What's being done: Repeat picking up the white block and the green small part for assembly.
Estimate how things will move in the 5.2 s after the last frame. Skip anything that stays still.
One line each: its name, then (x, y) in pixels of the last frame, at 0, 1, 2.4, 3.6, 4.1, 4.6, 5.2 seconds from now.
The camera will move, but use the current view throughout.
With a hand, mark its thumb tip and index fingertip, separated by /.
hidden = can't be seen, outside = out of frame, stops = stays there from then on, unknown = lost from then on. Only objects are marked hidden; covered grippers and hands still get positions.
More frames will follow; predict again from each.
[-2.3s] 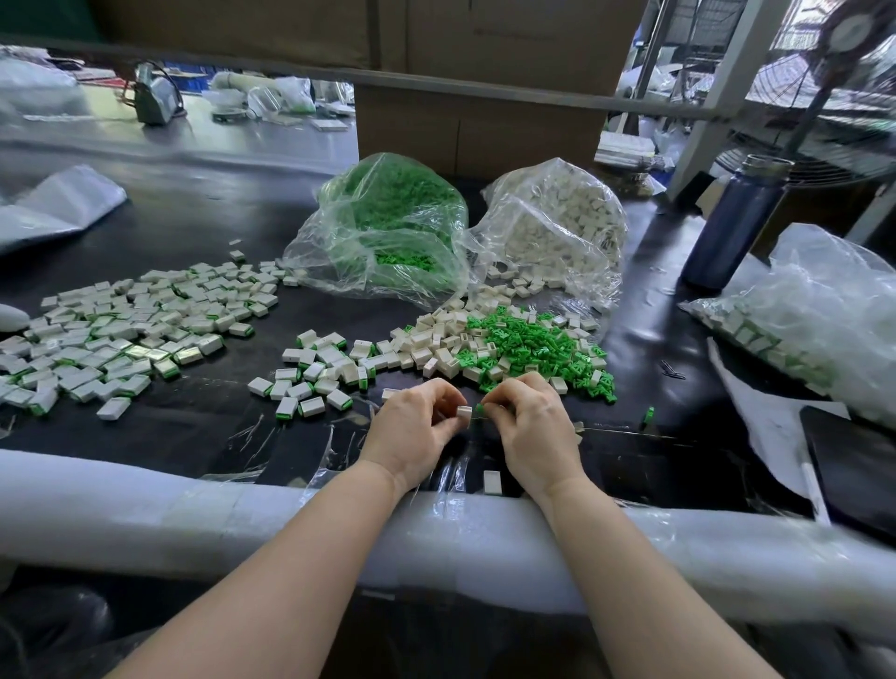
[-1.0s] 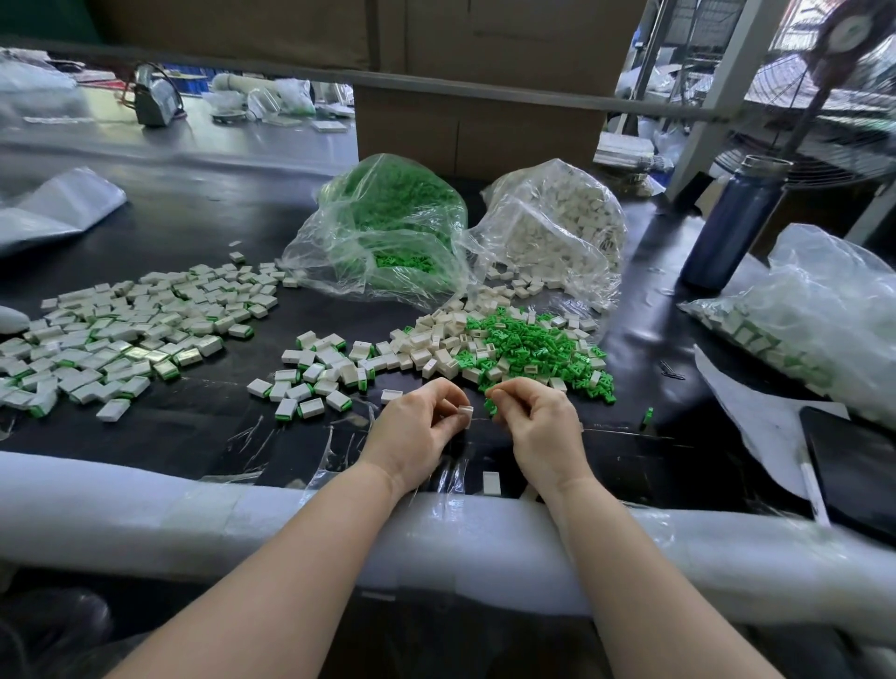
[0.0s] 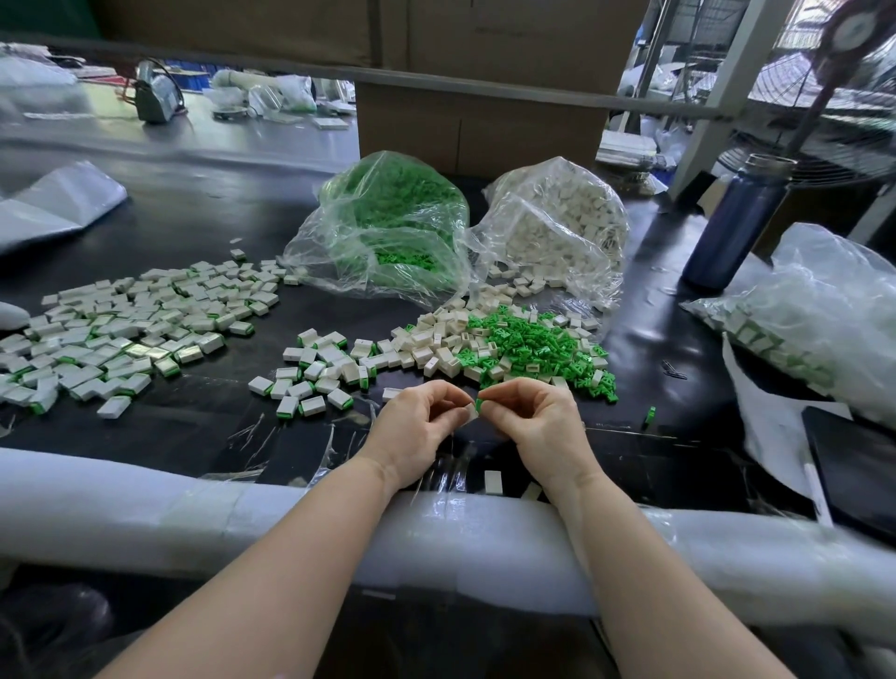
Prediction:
left hand: (472, 410)/(478, 405) (469, 421)/(481, 418) (468, 414)/(477, 422) (477, 413)/(484, 405) (478, 430)/(492, 423) (481, 436)/(492, 427) (478, 430)/(484, 425)
right hand: (477, 406)/(476, 400) (474, 423)/(479, 408) (474, 407)/(477, 418) (469, 391)/(458, 407) (466, 405)/(461, 428) (468, 407)/(461, 430) (465, 402)/(453, 422)

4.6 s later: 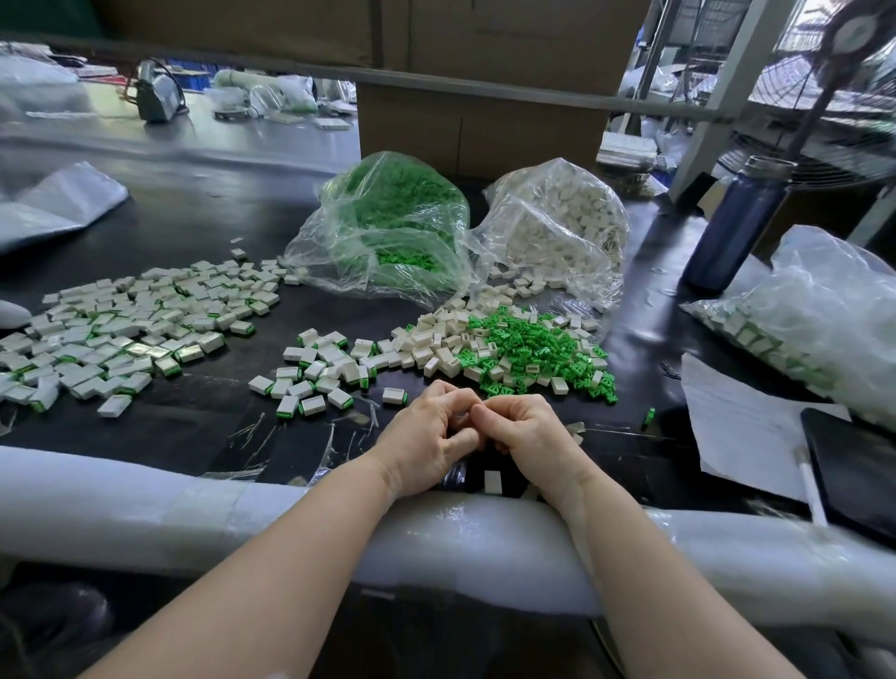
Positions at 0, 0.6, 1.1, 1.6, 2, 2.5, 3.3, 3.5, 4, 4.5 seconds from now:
left hand: (481, 436)/(492, 428) (478, 430)/(484, 425) (483, 437)/(490, 428) (480, 432)/(490, 427) (482, 436)/(491, 428) (484, 436)/(490, 434) (483, 436)/(492, 434) (484, 435)/(493, 433) (485, 416)/(489, 412) (474, 411)/(476, 408)
right hand: (468, 407)/(461, 430) (464, 402)/(453, 422) (469, 408)/(459, 429) (468, 405)/(459, 424) (469, 410)/(461, 427) (469, 410)/(462, 430) (469, 410)/(464, 432) (468, 411)/(467, 434) (473, 389)/(460, 415) (471, 407)/(474, 408)

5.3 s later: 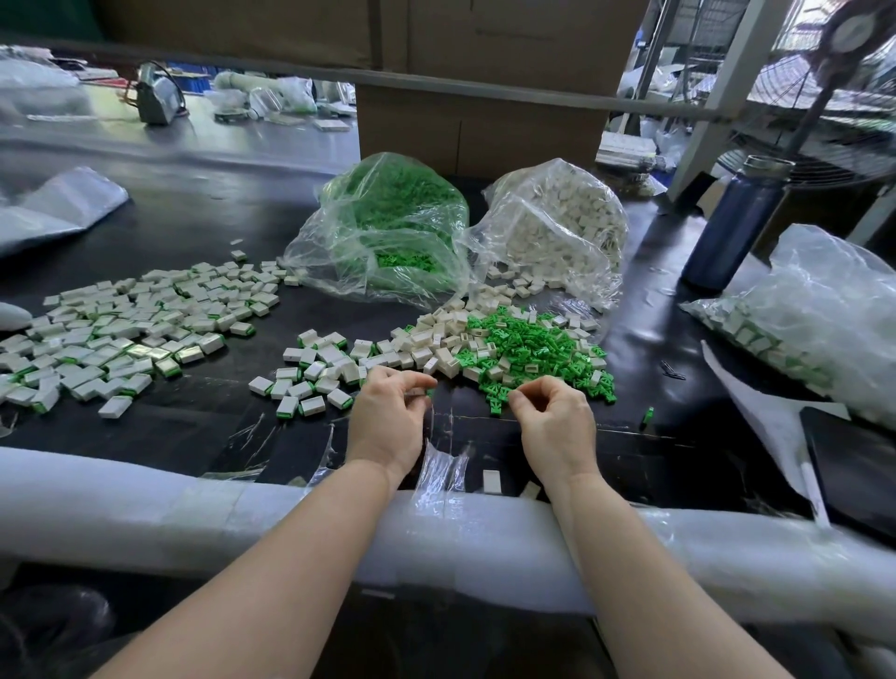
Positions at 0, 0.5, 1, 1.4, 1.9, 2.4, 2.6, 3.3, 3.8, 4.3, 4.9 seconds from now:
white block: (557, 385) (557, 385) (511, 398) (467, 410) (466, 411) (464, 414) (463, 413) (461, 407) (468, 415) (468, 415) (471, 425)
left hand: (422, 387)/(431, 373) (427, 395)/(401, 374) (441, 400)/(416, 378) (468, 409)/(472, 381) (471, 409)/(469, 402) (469, 411)/(469, 403) (468, 410)/(468, 401) (468, 407)/(473, 400) (471, 412)/(477, 406) (471, 409)/(473, 407) (472, 422)/(478, 416)
right hand: (511, 386)/(510, 396) (551, 399)/(560, 369) (535, 398)/(538, 396) (471, 410)/(477, 400) (499, 395)/(490, 387) (494, 400)/(492, 385) (496, 404)/(497, 394) (481, 403)/(483, 400) (474, 411)/(475, 405) (475, 408)/(473, 403) (472, 423)/(478, 412)

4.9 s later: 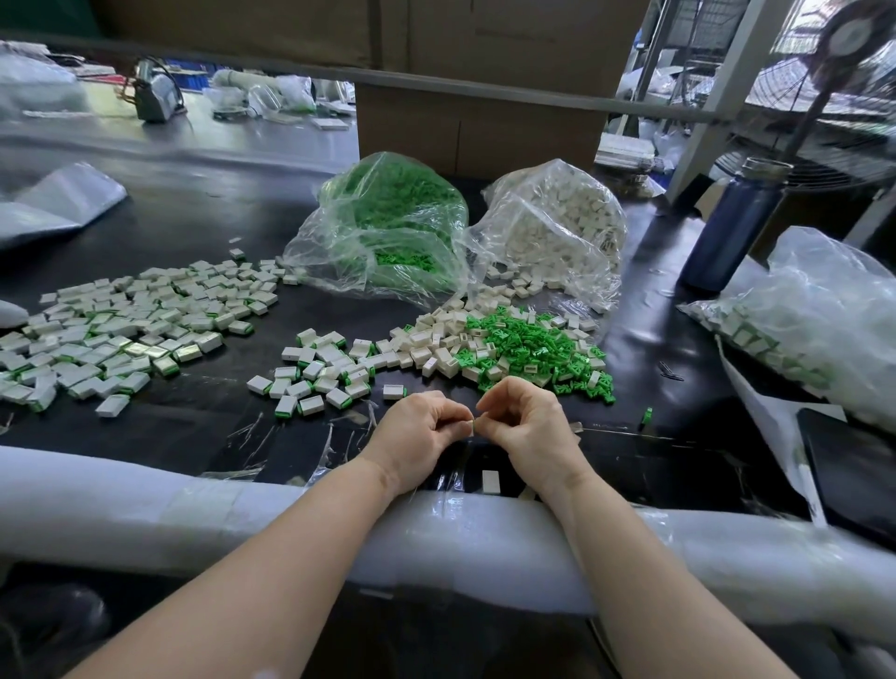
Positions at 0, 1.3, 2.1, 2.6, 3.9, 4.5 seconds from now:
left hand: (471, 422)/(477, 416) (465, 412)/(471, 416) (475, 411)/(479, 403) (482, 423)/(493, 411) (485, 432)/(495, 423) (485, 432)/(499, 427)
right hand: (471, 423)/(477, 412) (467, 415)/(470, 423) (467, 391)/(458, 404) (462, 406)/(455, 411) (464, 418)/(464, 425) (464, 419)/(465, 424)

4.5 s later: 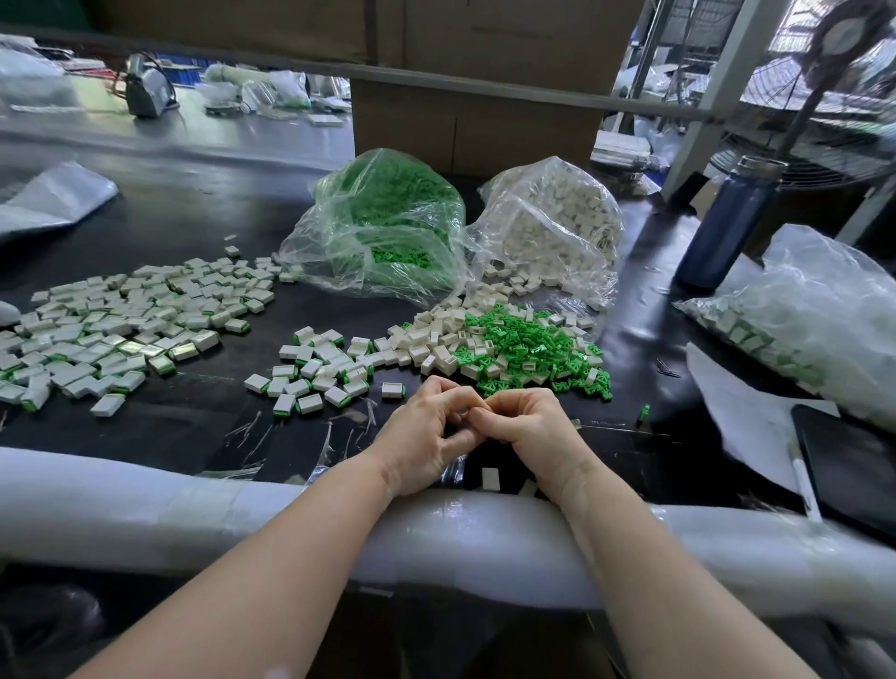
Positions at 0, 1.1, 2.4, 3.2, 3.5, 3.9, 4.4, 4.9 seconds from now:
left hand: (484, 430)/(499, 424) (463, 409)/(470, 399) (445, 389)/(434, 368) (437, 378)/(379, 344) (434, 375)/(394, 354) (432, 364)/(390, 327) (441, 355)/(408, 320) (444, 360)/(421, 342)
right hand: (464, 417)/(465, 422) (469, 406)/(465, 398) (516, 395)/(509, 365) (514, 396)/(514, 369) (511, 395)/(512, 370) (515, 397)/(512, 371) (519, 398)/(511, 371) (523, 400)/(510, 373)

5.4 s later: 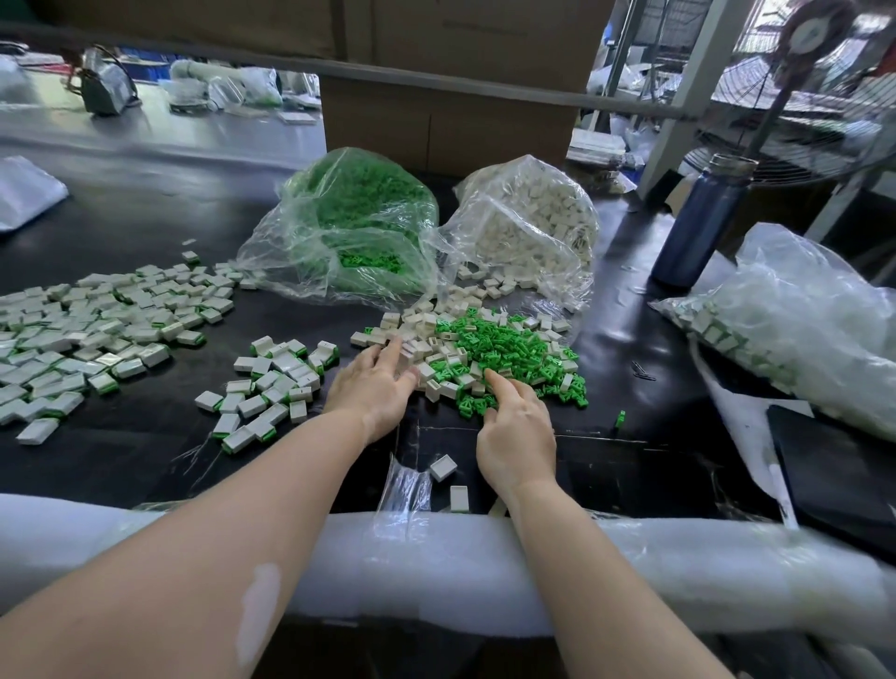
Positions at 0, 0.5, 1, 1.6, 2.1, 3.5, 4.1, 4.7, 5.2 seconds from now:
white block: hidden (449, 414) (443, 410) (448, 409) (388, 405) (445, 420) (446, 437) (445, 421) (448, 423)
left hand: (415, 363)/(397, 332) (436, 397)/(431, 357) (454, 410)/(447, 390) (450, 413)/(448, 406) (412, 388)/(413, 397) (442, 420)/(447, 411) (447, 435)/(456, 427) (452, 431)/(458, 407) (443, 416)/(453, 423)
right hand: (499, 408)/(489, 363) (496, 410)/(474, 374) (493, 410)/(480, 398) (464, 405)/(462, 394) (467, 404)/(465, 402) (448, 415)/(449, 415) (450, 436)/(454, 424) (454, 411)/(457, 410) (450, 410)/(451, 425)

